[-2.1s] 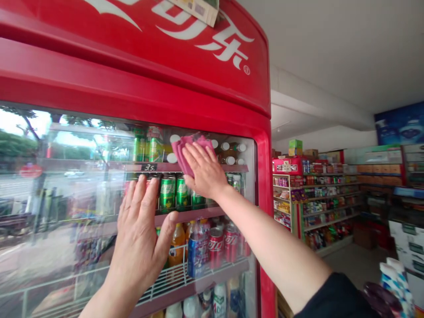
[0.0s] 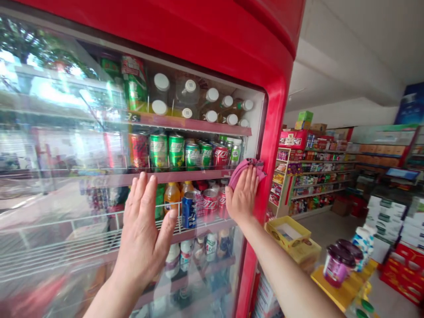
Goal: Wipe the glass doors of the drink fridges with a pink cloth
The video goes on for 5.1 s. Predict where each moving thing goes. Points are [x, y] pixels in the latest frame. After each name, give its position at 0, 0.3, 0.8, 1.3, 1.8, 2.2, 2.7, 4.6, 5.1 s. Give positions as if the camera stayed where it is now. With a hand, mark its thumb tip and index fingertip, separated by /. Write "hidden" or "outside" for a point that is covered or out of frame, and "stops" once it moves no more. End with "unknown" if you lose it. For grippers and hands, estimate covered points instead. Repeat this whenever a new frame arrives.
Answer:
pink cloth: [246, 174] [186, 175] [227, 175] [149, 186] [160, 182] [127, 184] outside [106, 228] [124, 222]
left hand: [175, 211]/[154, 177] [143, 220]/[116, 189] [125, 240]/[91, 208] unknown
right hand: [229, 186]/[245, 168] [156, 200]/[172, 173] [207, 193]/[213, 169] [121, 212]/[127, 177] [144, 207]/[138, 176] [106, 202]/[119, 169] outside [62, 255]/[80, 219] [97, 257]/[98, 224]

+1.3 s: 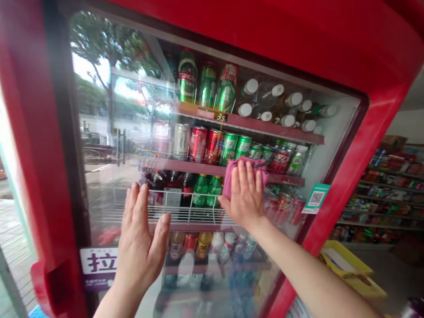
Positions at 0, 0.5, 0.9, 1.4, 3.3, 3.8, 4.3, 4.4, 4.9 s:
pink cloth: [245, 177] [255, 175] [237, 172] [130, 152] [206, 202] [215, 201] [269, 203] [272, 206] [345, 150]
right hand: [217, 193]/[232, 166] [235, 193]/[240, 166] [212, 182]/[235, 159] [101, 169]/[115, 135] [177, 213]/[192, 191] [196, 222]/[200, 198] [251, 211]/[268, 194] [255, 222]/[258, 201] [315, 153]/[342, 137]

